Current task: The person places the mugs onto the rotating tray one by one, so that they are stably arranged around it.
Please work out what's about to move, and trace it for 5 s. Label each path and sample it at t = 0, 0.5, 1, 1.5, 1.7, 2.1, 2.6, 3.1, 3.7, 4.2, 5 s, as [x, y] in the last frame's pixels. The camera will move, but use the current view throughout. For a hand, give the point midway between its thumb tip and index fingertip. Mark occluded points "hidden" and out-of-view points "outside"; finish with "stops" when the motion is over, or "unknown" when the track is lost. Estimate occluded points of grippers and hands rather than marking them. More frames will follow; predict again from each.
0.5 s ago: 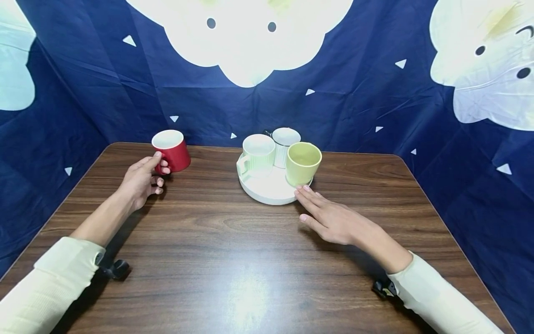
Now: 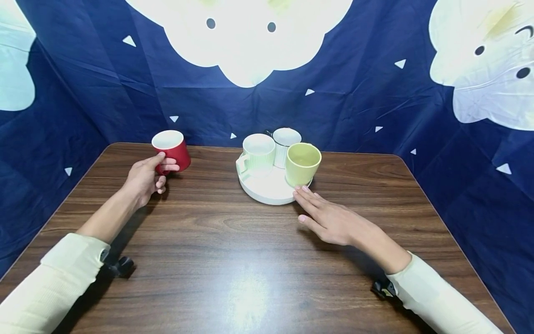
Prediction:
red mug with white interior: [171, 151] [171, 152] [173, 152] [178, 152] [181, 155] [185, 159] [189, 167] [194, 174] [204, 179] [214, 178] [232, 174]
left hand: [162, 157] [163, 158] [164, 161] [168, 163] [170, 165] [174, 172] [175, 182] [178, 193] [185, 201] [192, 200] [210, 193]

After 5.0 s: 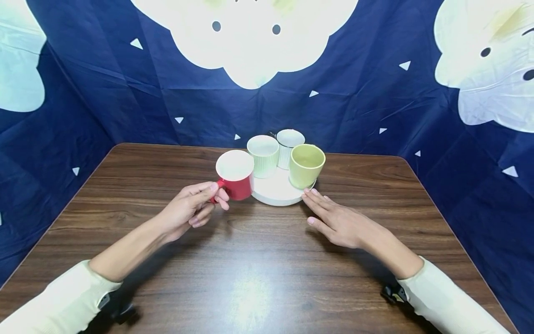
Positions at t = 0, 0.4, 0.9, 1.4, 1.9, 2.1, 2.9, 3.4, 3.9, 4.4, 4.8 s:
red mug with white interior: [236, 174] [242, 175] [251, 173] [258, 170] [266, 170] [268, 170] [274, 173] stops
left hand: [215, 193] [222, 192] [231, 190] [240, 185] [247, 184] [250, 184] [255, 184] [257, 182] [249, 185] [243, 179] [238, 176]

